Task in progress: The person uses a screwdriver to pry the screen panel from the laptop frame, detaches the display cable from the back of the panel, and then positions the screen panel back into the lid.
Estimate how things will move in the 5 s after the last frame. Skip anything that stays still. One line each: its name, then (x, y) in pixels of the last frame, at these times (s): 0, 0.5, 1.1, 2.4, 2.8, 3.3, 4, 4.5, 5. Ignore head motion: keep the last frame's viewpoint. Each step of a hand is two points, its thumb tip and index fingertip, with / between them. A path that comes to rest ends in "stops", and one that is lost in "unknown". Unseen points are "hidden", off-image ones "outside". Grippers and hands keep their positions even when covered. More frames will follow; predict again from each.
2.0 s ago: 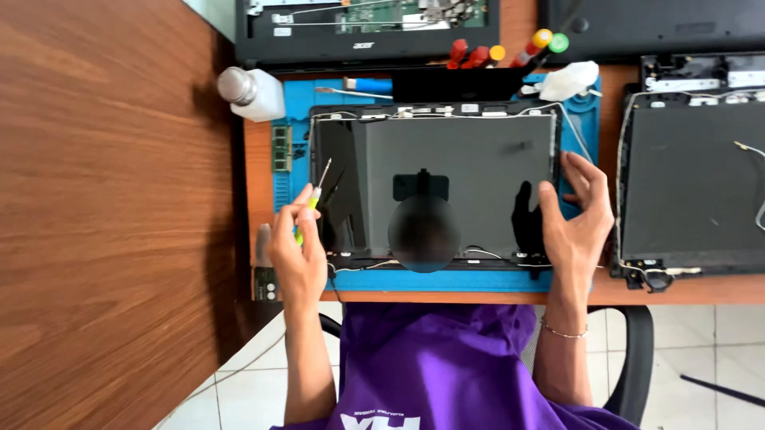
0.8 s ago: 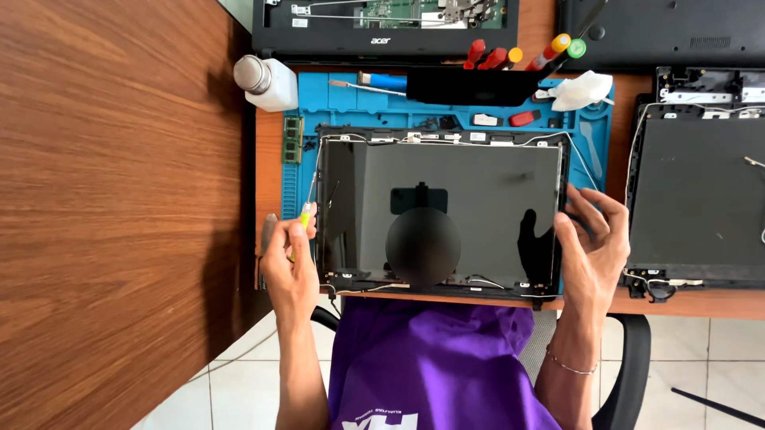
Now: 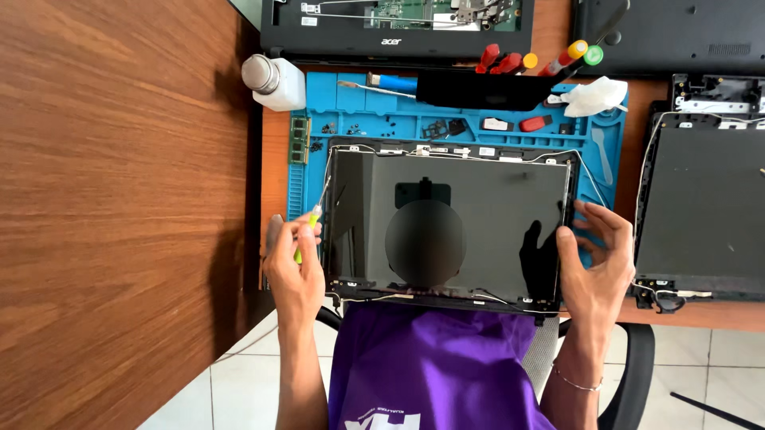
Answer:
laptop lid with glossy screen panel: (448, 225) (449, 225) (445, 225) (446, 225) (445, 226) (444, 226) (440, 206) (439, 199) (446, 201)
yellow-green precision screwdriver: (313, 219) (347, 155) (353, 144) (329, 154) (313, 188) (314, 191) (308, 170) stops
left hand: (306, 224)/(317, 220) (346, 162)/(337, 157) (352, 150)/(345, 141) (328, 161)/(320, 158) (312, 192)/(308, 193) (309, 200)/(316, 197) (304, 180)/(312, 179) stops
right hand: (564, 229)/(589, 206) (438, 182)/(442, 147) (409, 157)/(399, 131) (413, 139)/(409, 115) (542, 191)/(571, 160) (558, 231)/(598, 195) (562, 223)/(602, 181) (559, 211)/(591, 175) (558, 207)/(585, 177)

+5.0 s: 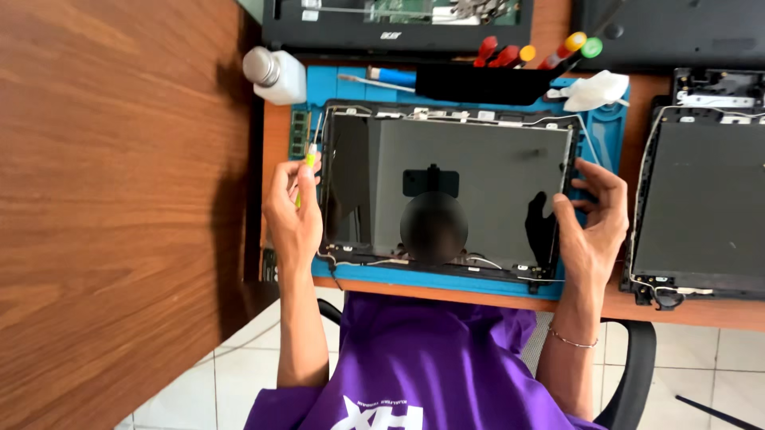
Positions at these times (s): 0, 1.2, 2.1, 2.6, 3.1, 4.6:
yellow-green precision screwdriver: (311, 158) (303, 200) (350, 186) (458, 250) (513, 279) hidden
left hand: (307, 167)/(313, 165) (298, 209)/(308, 213) (345, 194)/(340, 195) (459, 256)/(459, 246) (514, 285)/(516, 285) (548, 310)/(536, 305)
right hand: (558, 196)/(584, 166) (561, 193)/(583, 167) (563, 209)/(577, 177) (541, 260)/(549, 235) (543, 296)/(547, 270) (550, 299)/(555, 272)

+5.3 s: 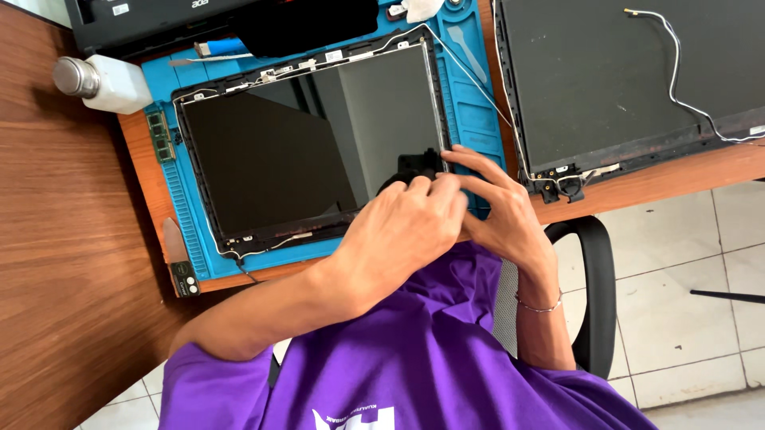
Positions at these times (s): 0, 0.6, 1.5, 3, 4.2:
left hand: (439, 217)/(431, 210) (435, 210)/(428, 205) (431, 204)/(425, 198) (427, 210)/(426, 199) (421, 213)/(424, 201)

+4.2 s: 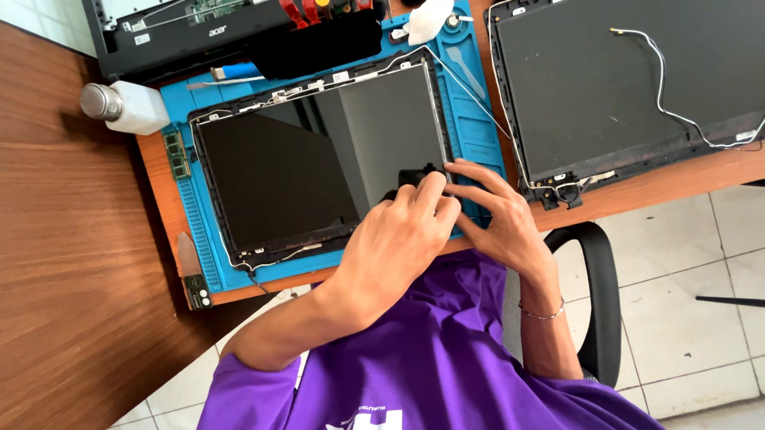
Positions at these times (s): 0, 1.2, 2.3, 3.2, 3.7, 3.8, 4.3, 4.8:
yellow-green precision screwdriver: hidden (398, 210) (397, 210) (385, 214) (377, 216) (368, 221) (333, 228) (356, 235)
left hand: (424, 221)/(426, 209) (401, 214)/(382, 211) (401, 214)/(383, 212) (429, 219)/(428, 214) (384, 225)/(369, 223) (372, 225)/(358, 224) (330, 230)/(321, 224) (355, 240)/(347, 231)
right hand: (453, 212)/(443, 184) (446, 213)/(442, 199) (446, 213)/(442, 200) (454, 219)/(451, 198) (446, 215)/(443, 198) (444, 217)/(441, 203) (418, 236)/(414, 229) (416, 236)/(410, 223)

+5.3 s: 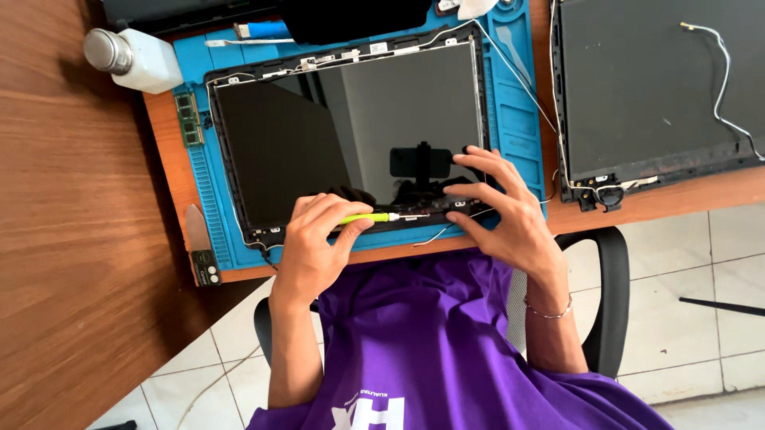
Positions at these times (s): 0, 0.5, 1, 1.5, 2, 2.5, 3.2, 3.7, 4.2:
laptop lid with glossy screen panel: (350, 136) (350, 136) (351, 132) (351, 133) (350, 134) (352, 152) (356, 164) stops
yellow-green precision screwdriver: (377, 217) (297, 186) (239, 170) (218, 176) (211, 177) (211, 193) (222, 171) (235, 104) (237, 97)
left hand: (374, 222)/(367, 208) (285, 190)/(283, 191) (220, 178)/(230, 175) (200, 181)/(214, 165) (194, 181)/(219, 181) (200, 200)/(216, 202) (211, 178)/(222, 172) (231, 109)/(222, 111) (238, 105)/(224, 103)
right hand: (451, 215)/(449, 188) (456, 167)/(464, 127) (451, 136)/(470, 87) (457, 132)/(476, 82) (464, 129)/(478, 82) (470, 142)/(481, 100) (462, 141)/(478, 94) (325, 113)/(306, 64) (299, 99)/(280, 71)

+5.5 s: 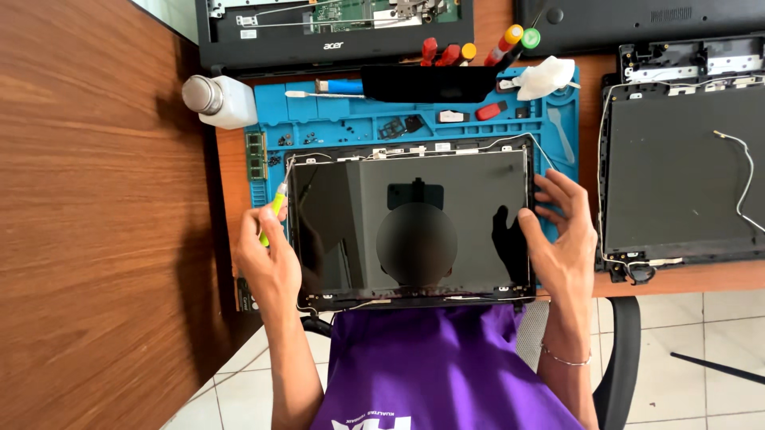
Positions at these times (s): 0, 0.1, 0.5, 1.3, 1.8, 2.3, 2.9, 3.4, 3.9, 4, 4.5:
laptop lid with glossy screen panel: (412, 225) (413, 223) (412, 223) (407, 209) (406, 205) (421, 198) stops
yellow-green precision screwdriver: (276, 204) (275, 201) (264, 197) (256, 183) (424, 162) (494, 112) (498, 105) hidden hidden hidden hidden
left hand: (266, 208)/(278, 212) (264, 208)/(277, 212) (255, 207)/(274, 211) (247, 192)/(268, 199) (418, 164)/(410, 161) (501, 119)/(488, 119) (494, 114)/(499, 110) (530, 122)/(523, 121) (527, 125)/(529, 117) (529, 128)/(530, 118) (534, 117)/(535, 107)
right hand: (525, 210)/(551, 169) (528, 209)/(552, 170) (528, 207)/(550, 172) (528, 196)/(549, 163) (519, 185)/(537, 151) (512, 182)/(524, 146) (510, 186)/(518, 158) (516, 175)/(531, 138) stops

